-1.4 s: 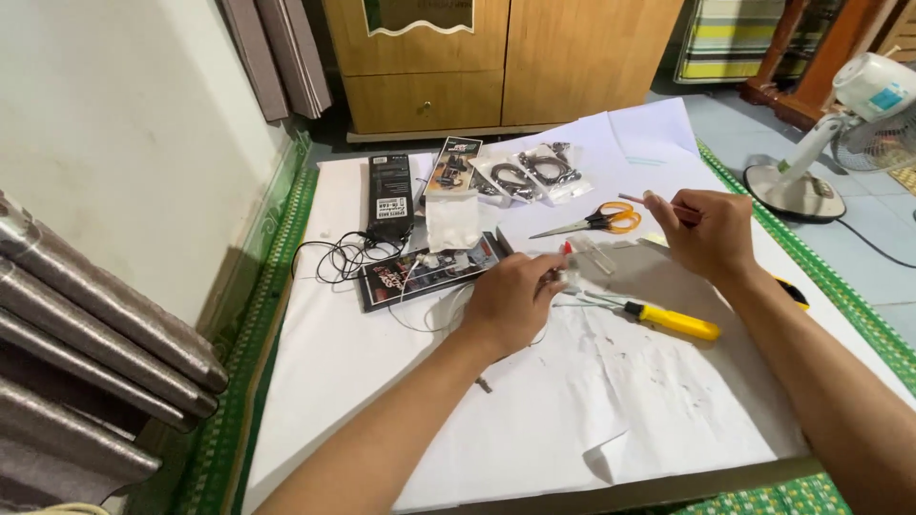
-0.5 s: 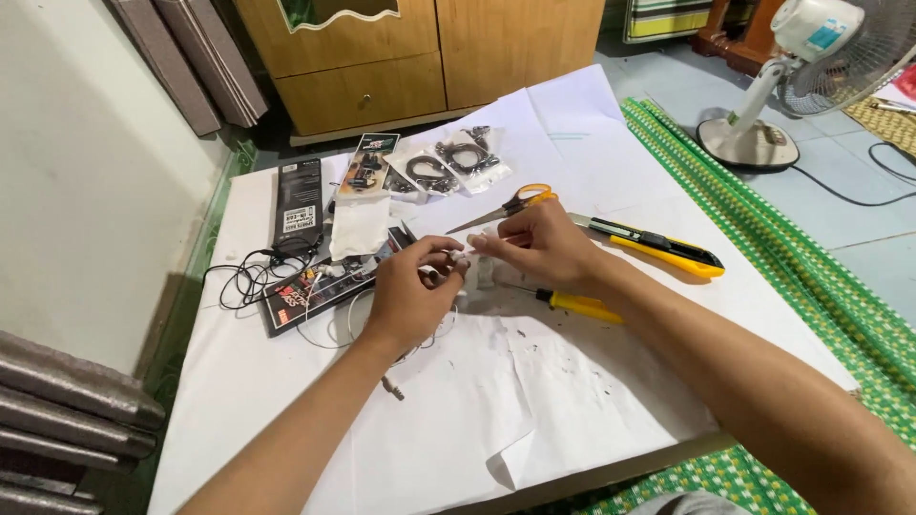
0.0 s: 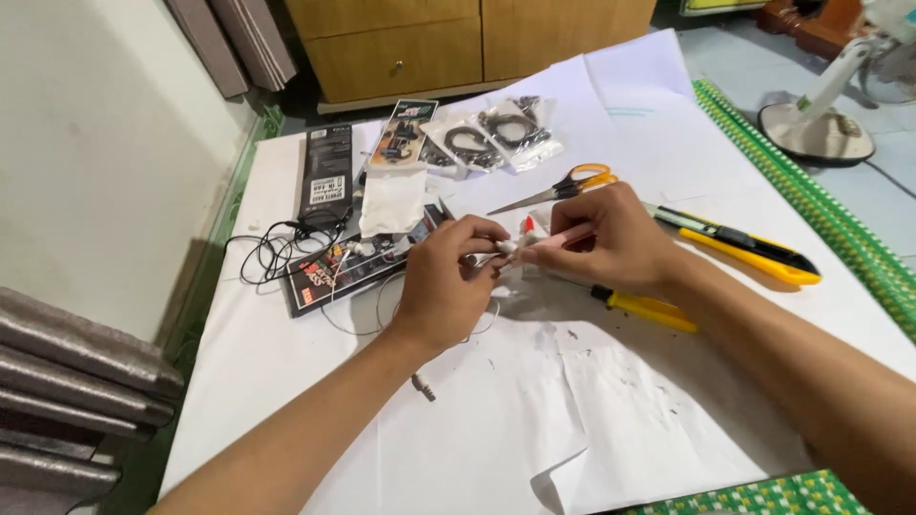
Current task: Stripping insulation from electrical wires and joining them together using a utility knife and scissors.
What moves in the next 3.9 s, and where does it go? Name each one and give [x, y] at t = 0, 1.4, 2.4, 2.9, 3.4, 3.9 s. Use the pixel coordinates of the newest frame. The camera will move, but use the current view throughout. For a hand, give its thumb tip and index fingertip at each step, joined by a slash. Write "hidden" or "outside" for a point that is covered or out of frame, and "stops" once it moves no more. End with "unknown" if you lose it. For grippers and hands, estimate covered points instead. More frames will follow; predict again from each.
pink pen-like tool with metal tip: [558, 239] [566, 233] [555, 231] [558, 232] [553, 254] [572, 307]
white wired earphones: [469, 315] [471, 324] [471, 318] [473, 318] [472, 318] [398, 315]
left hand: [502, 266]/[506, 238] [521, 271]/[510, 250] [514, 260]/[508, 238] [510, 270]/[503, 250] [503, 261]/[495, 246] [505, 257]/[495, 242]
right hand: [531, 251]/[556, 258] [538, 235]/[557, 251] [532, 242]/[539, 236] [530, 246]/[540, 238] [528, 261]/[555, 266] [525, 316]/[582, 299]

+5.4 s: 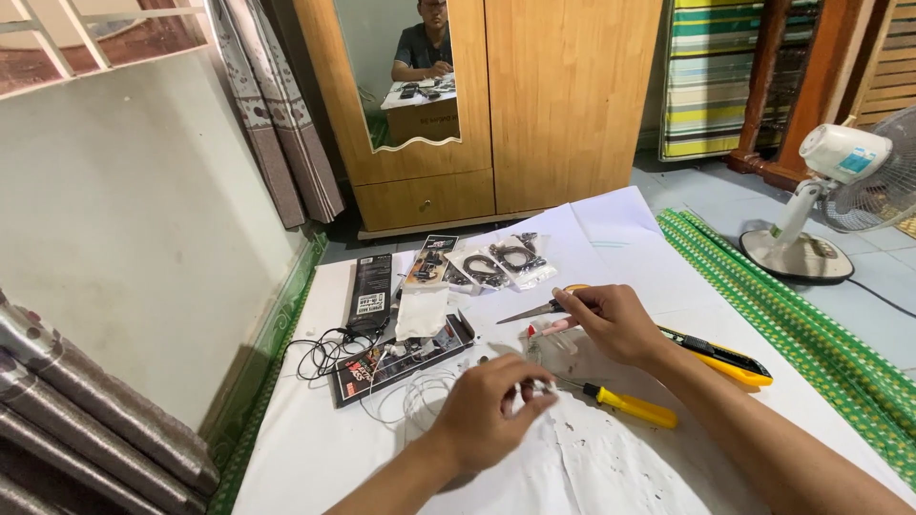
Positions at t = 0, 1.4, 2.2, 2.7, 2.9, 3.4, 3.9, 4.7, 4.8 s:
pink pen-like tool with metal tip: [564, 323] [562, 330] [564, 331] [564, 332] [563, 332] [561, 336] [551, 349] [543, 341] [536, 345]
white wired earphones: [421, 401] [426, 402] [431, 399] [429, 402] [429, 406] [441, 412] [482, 417] [477, 424] [478, 425]
left hand: [549, 397]/[551, 380] [334, 278]/[367, 300] [415, 294]/[428, 338] [411, 297]/[431, 332] [409, 298]/[431, 330] [456, 323]/[473, 352] [523, 384]/[517, 370] [527, 366]/[525, 353] [524, 364]/[519, 349]
right hand: [562, 294]/[562, 321] [556, 302]/[572, 336] [553, 307]/[567, 341] [551, 308]/[564, 342] [551, 309]/[563, 343] [551, 309]/[561, 338] [535, 338]/[553, 356] [533, 335]/[552, 360] [531, 331]/[552, 363]

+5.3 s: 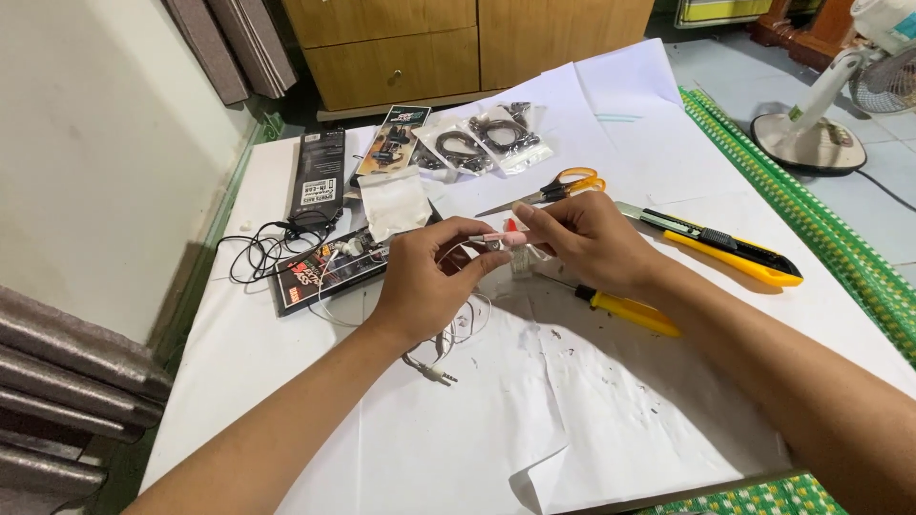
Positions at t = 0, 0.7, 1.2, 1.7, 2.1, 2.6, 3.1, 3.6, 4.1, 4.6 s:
right hand: [518, 213]/[536, 260] [521, 216]/[519, 237] [529, 218]/[528, 234] [521, 222]/[530, 249] [525, 220]/[530, 242] [522, 218]/[530, 243] [521, 219]/[532, 247] stops

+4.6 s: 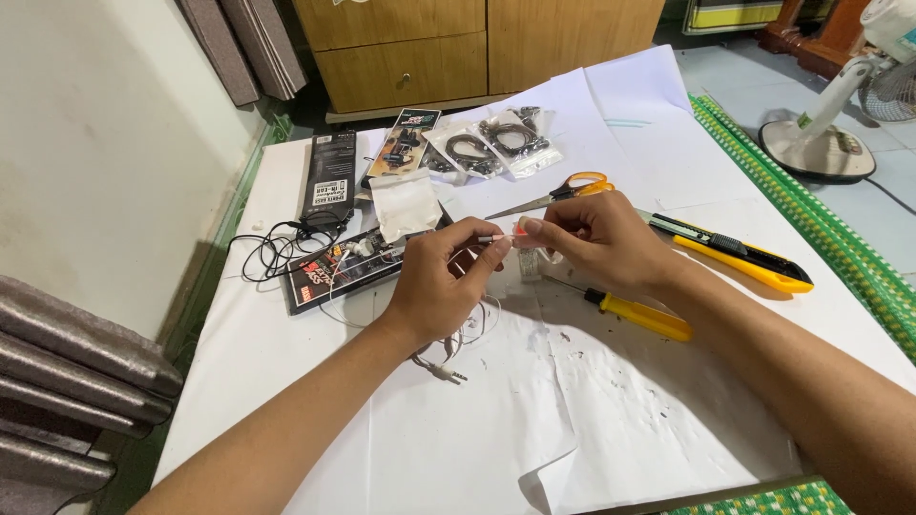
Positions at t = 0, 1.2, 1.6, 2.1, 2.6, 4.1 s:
pink pen-like tool with metal tip: [531, 237] [559, 224] [561, 224] [559, 228] [563, 222] [561, 230]
left hand: [509, 247]/[508, 243] [504, 244]/[496, 228] [506, 250]/[490, 232] [504, 255]/[488, 238] [501, 250]/[485, 233] [487, 254]/[487, 237]
right hand: [533, 226]/[546, 252] [550, 217]/[564, 233] [547, 217]/[561, 232] [540, 224]/[559, 237] [548, 218]/[566, 231] [540, 228]/[558, 238]

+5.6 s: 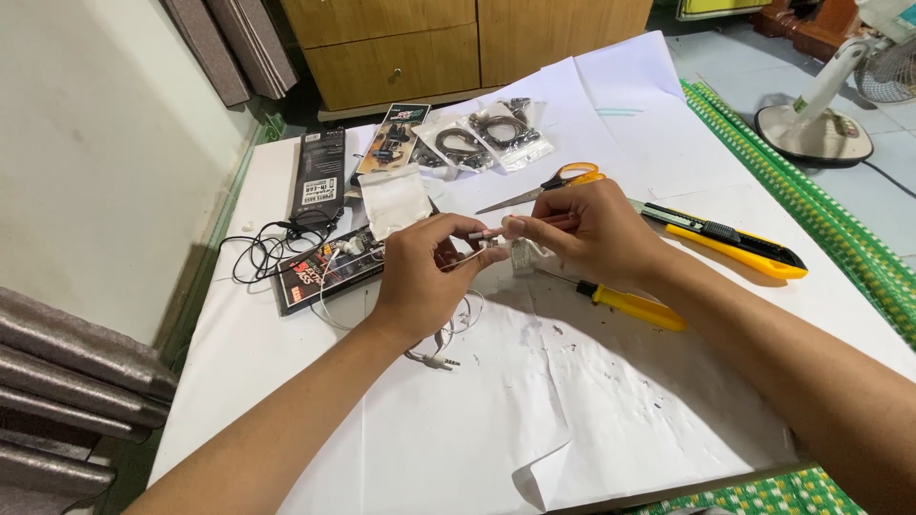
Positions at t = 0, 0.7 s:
right hand: [514, 226]/[532, 245] [507, 226]/[550, 256]

